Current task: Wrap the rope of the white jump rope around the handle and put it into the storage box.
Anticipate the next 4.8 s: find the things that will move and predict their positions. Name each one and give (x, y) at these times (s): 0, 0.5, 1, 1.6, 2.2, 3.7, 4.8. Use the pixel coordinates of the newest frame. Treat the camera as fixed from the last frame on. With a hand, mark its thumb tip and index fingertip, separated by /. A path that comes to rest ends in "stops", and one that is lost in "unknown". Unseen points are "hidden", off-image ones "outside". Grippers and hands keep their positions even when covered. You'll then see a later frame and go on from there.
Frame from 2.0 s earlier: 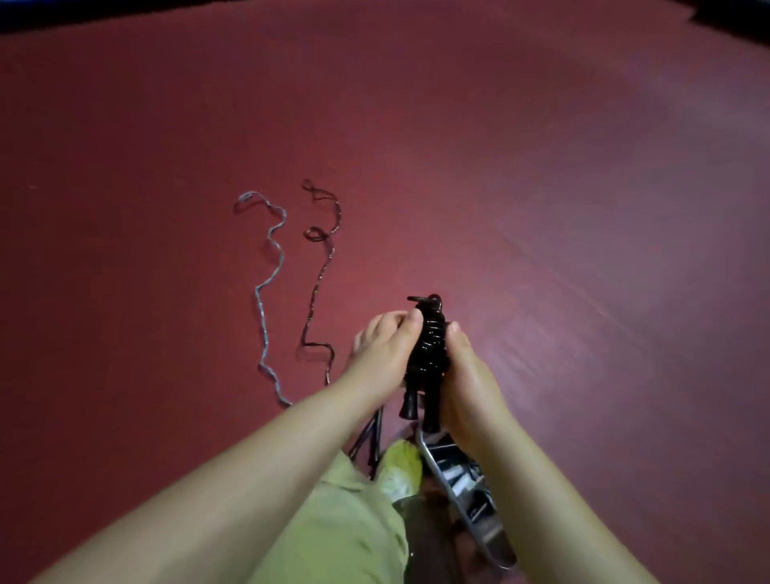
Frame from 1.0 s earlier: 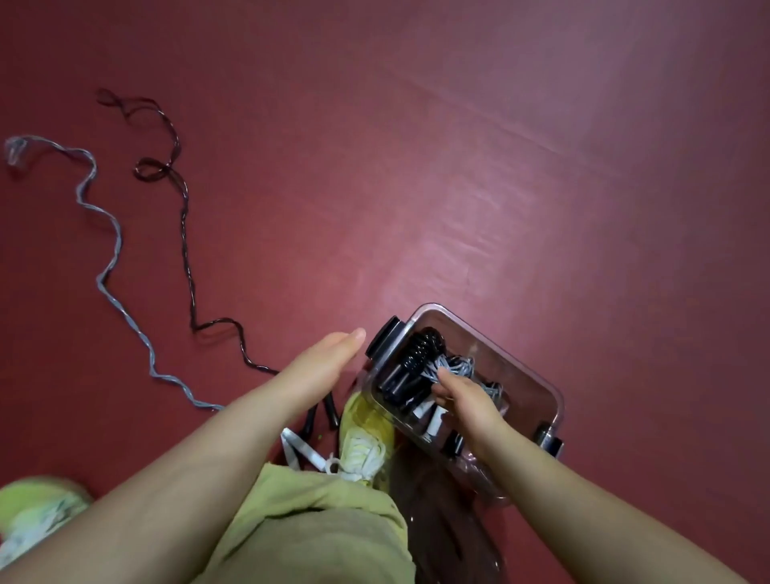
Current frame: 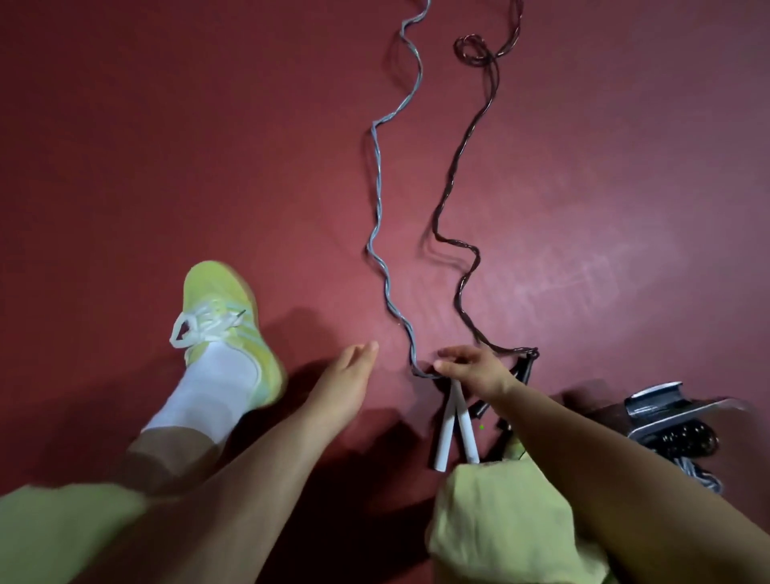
white-handled jump rope with gray cord: (456, 409) (453, 430) (444, 349) hidden hidden hidden hidden
left hand: (378, 341)/(376, 355) (358, 346)/(371, 358) (472, 279)/(445, 308) unknown
right hand: (429, 373)/(440, 363) (440, 393)/(446, 393) (479, 177)/(484, 239) unknown

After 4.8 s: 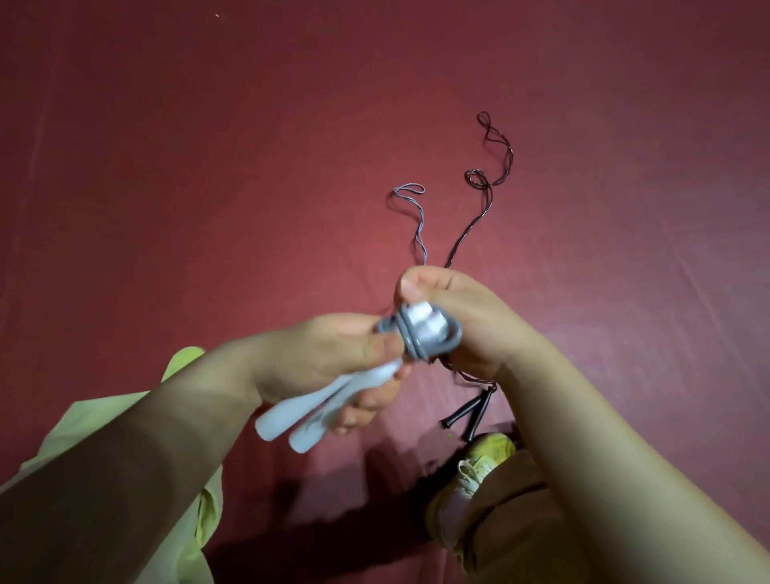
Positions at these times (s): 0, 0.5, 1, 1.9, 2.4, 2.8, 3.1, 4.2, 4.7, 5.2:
white-handled jump rope with gray cord: (387, 354) (353, 308) (365, 293) (395, 304) (380, 305) (391, 305) (398, 321) (389, 319) (401, 308) (389, 327)
left hand: (418, 348)/(406, 372) (386, 279)/(383, 317) (373, 287)/(365, 322) (376, 280)/(417, 361) (377, 296)/(368, 346) (388, 319)/(347, 324) (408, 333)/(398, 363) (396, 340)/(351, 348) (362, 274)/(426, 363) (380, 307)/(385, 374)
right hand: (389, 283)/(415, 306) (387, 281)/(394, 311) (399, 270)/(383, 324) (416, 283)/(403, 309) (393, 286)/(396, 331) (394, 269)/(399, 324) (404, 297)/(404, 313) (393, 294)/(393, 337) (416, 282)/(406, 296) (407, 299)/(406, 353)

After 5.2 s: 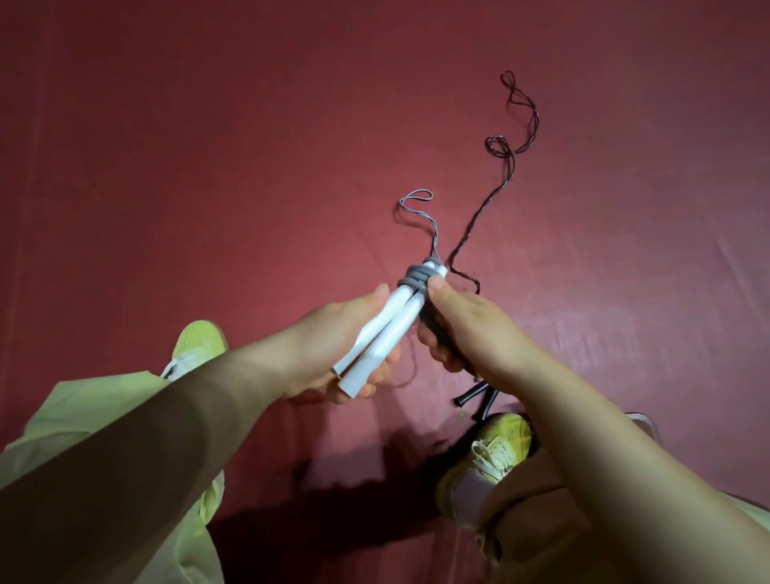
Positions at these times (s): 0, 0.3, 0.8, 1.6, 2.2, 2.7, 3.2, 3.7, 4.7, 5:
white-handled jump rope with gray cord: (404, 303) (399, 311) (413, 310) (415, 312) (416, 311) (444, 308) (420, 293) (404, 308) (439, 305) (408, 309)
left hand: (394, 282)/(399, 354) (391, 295)/(385, 356) (410, 327)/(383, 324) (419, 299)/(414, 375) (411, 326)/(376, 341) (405, 284)/(473, 381) (397, 283)/(422, 354) (400, 298)/(387, 358) (396, 287)/(452, 376) (398, 297)/(410, 361)
right hand: (424, 273)/(422, 332) (417, 284)/(431, 341) (418, 287)/(419, 329) (428, 268)/(448, 324) (415, 284)/(428, 332) (454, 289)/(427, 290) (435, 263)/(415, 310) (421, 290)/(412, 343) (458, 293)/(428, 299) (422, 284)/(415, 328)

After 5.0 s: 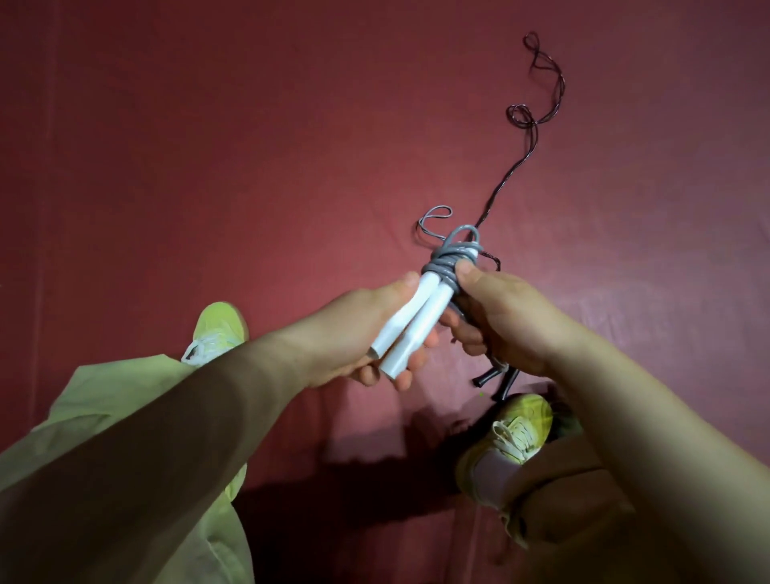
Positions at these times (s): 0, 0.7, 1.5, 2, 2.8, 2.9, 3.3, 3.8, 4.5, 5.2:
white-handled jump rope with gray cord: (433, 287) (435, 276) (443, 287) (441, 291) (452, 307) (463, 297) (445, 289) (439, 277) (452, 280) (470, 259)
left hand: (423, 275)/(437, 341) (434, 296)/(401, 293) (435, 272)/(441, 352) (434, 279)/(425, 338) (477, 334)/(450, 362) (482, 312)/(477, 373) (454, 285)/(463, 335) (454, 301)/(408, 325) (468, 314)/(431, 331) (426, 251)/(493, 330)
right hand: (447, 261)/(441, 307) (450, 239)/(424, 305) (456, 260)/(439, 321) (451, 261)/(452, 322) (453, 281)/(452, 292) (466, 272)/(457, 283) (459, 254)/(447, 308) (458, 264)/(449, 309) (461, 257)/(441, 288) (482, 242)/(445, 247)

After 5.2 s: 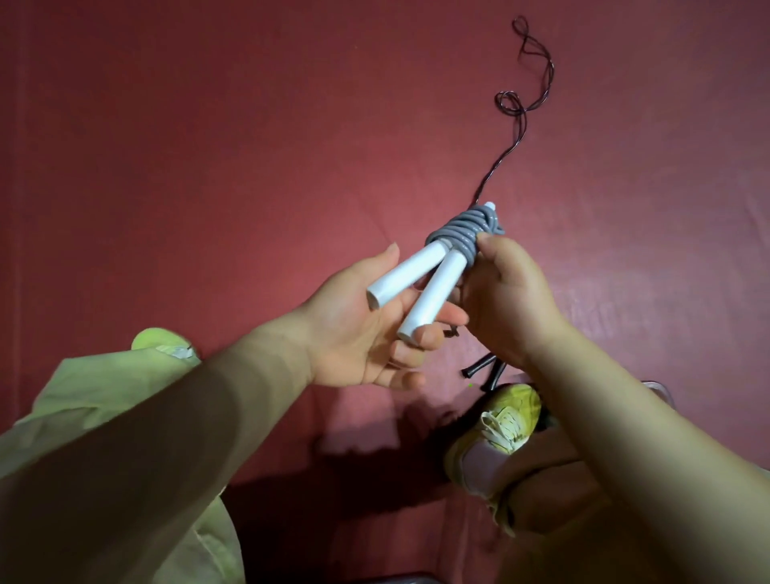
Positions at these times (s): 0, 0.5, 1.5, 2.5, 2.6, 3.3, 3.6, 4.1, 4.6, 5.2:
white-handled jump rope with gray cord: (449, 250) (432, 273) hidden hidden hidden hidden hidden hidden hidden hidden
left hand: (404, 242)/(470, 322) (413, 264)/(424, 329) unknown
right hand: (462, 232)/(425, 238) (450, 249)/(425, 299) unknown

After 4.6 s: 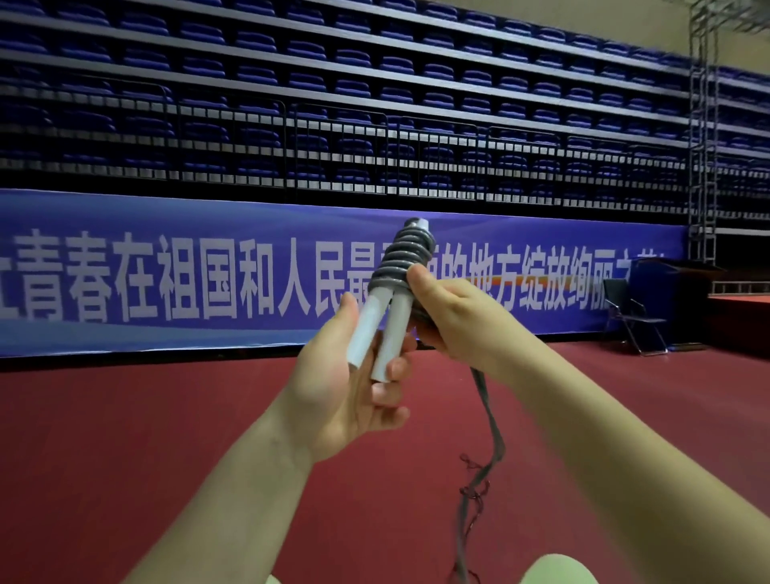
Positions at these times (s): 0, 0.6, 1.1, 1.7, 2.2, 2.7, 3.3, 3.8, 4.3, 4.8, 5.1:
white-handled jump rope with gray cord: (393, 282) (415, 299) (410, 269) (392, 308) (415, 348) (438, 348) (409, 341) (402, 358) (452, 366) (430, 392) (421, 384)
left hand: (358, 287)/(428, 333) (422, 330)/(401, 359) (367, 297)/(482, 351) (369, 313)/(404, 373) (388, 375)/(398, 369) (401, 350)/(481, 406) (386, 340)/(423, 384) (385, 355)/(373, 408) (434, 435)/(425, 434) (437, 433)/(475, 474) (414, 397)/(439, 462)
right hand: (407, 261)/(415, 328) (397, 271)/(405, 330) (411, 242)/(362, 274) (404, 283)/(392, 351) (402, 333)/(397, 376) (437, 368)/(417, 359) (430, 338)/(427, 384) (415, 346)/(391, 400) (450, 371)/(424, 360) (434, 367)/(393, 417) (423, 365)/(413, 413)

